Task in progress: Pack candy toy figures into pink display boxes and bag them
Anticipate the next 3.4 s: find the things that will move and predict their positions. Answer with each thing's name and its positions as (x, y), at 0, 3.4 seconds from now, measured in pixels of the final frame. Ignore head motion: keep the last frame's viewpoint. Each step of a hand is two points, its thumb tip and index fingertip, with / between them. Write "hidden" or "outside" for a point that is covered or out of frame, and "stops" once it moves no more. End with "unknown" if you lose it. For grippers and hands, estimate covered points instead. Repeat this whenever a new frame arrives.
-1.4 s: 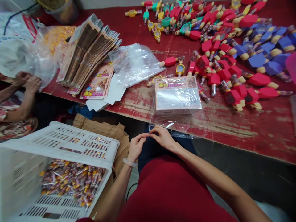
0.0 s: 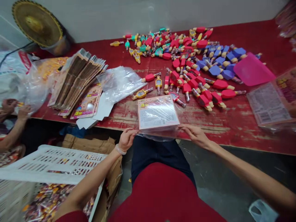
pink display box with open lid: (88, 104) (117, 99)
left hand: (133, 135)/(137, 133) (129, 131)/(128, 122)
right hand: (183, 129)/(178, 128) (133, 84)/(132, 88)

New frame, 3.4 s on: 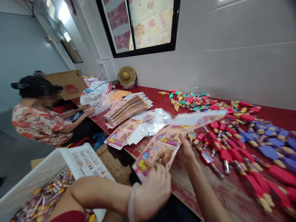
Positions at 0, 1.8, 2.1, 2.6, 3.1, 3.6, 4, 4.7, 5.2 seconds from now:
pink display box with open lid: (166, 143) (189, 142) (185, 145) (194, 151) (197, 152) (201, 144) (176, 134) (189, 127) (188, 121)
cardboard insert: hidden hidden hidden hidden hidden hidden hidden (137, 136) (160, 152)
left hand: (163, 174)/(164, 164) (189, 155)/(188, 156) (203, 162)/(202, 163) (174, 145)/(170, 127) (179, 144)/(173, 129) (167, 133)/(167, 120) (193, 183)/(192, 171) (139, 141)/(141, 142) (143, 156)/(140, 153)
right hand: (180, 136)/(175, 135) (209, 143)/(197, 135) (201, 154)/(206, 138) (215, 156)/(215, 145) (220, 157)/(227, 145) (232, 156)/(241, 149) (230, 180)/(223, 177) (189, 163)/(192, 156) (178, 157)/(175, 153)

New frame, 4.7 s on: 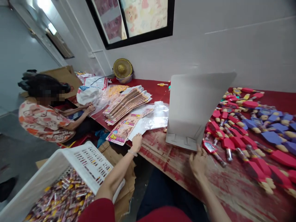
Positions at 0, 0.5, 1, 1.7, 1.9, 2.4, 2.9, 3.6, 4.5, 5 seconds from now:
pink display box with open lid: (191, 117) (191, 111) (191, 111) (191, 111) (191, 111) (187, 112) (185, 116) (179, 117) (182, 115) (185, 113)
cardboard insert: (138, 129) (164, 144) (177, 157) (201, 144) (202, 137) (197, 139) (191, 141) (190, 143) stops
red candy toy figure: hidden hidden hidden hidden hidden hidden hidden (213, 145) (175, 140) (174, 137)
left hand: (140, 135)/(143, 135) (145, 149)/(143, 146) (170, 156)/(170, 166) (172, 141)/(168, 135) (174, 137)/(165, 126) (172, 138)/(171, 141) (172, 132)/(166, 127) (183, 147)/(182, 140) unknown
right hand: (191, 151)/(194, 144) (181, 148)/(177, 143) (186, 144)/(173, 146) (211, 138)/(209, 139) (218, 136)/(212, 133) (207, 139)/(206, 146) (197, 136)/(197, 136) (209, 148)/(214, 144) (171, 140)/(183, 138) unknown

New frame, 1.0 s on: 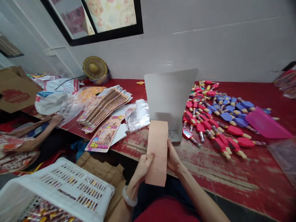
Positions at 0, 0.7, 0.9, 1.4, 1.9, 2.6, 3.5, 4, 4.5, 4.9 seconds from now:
pink display box with open lid: (167, 108) (167, 108) (167, 108) (166, 108) (166, 112) (160, 114) (163, 112) (165, 110) stops
cardboard insert: (157, 153) (177, 136) (178, 129) (176, 132) (172, 135) stops
red candy toy figure: hidden hidden hidden hidden hidden (192, 134) (160, 136) (159, 134) (157, 131) (155, 131)
red candy toy figure: hidden hidden hidden hidden hidden hidden hidden hidden (219, 151) (163, 142)
left hand: (155, 153)/(157, 163) (156, 138)/(152, 133) (158, 134)/(149, 125) (156, 135)/(156, 138) (156, 129)/(151, 125) (168, 142)/(166, 135) unknown
right hand: (169, 138)/(158, 142) (188, 128)/(187, 129) (193, 126)/(188, 124) (185, 130)/(186, 136) (178, 129)/(178, 128) (189, 137)/(192, 133) (156, 137)/(167, 133) unknown

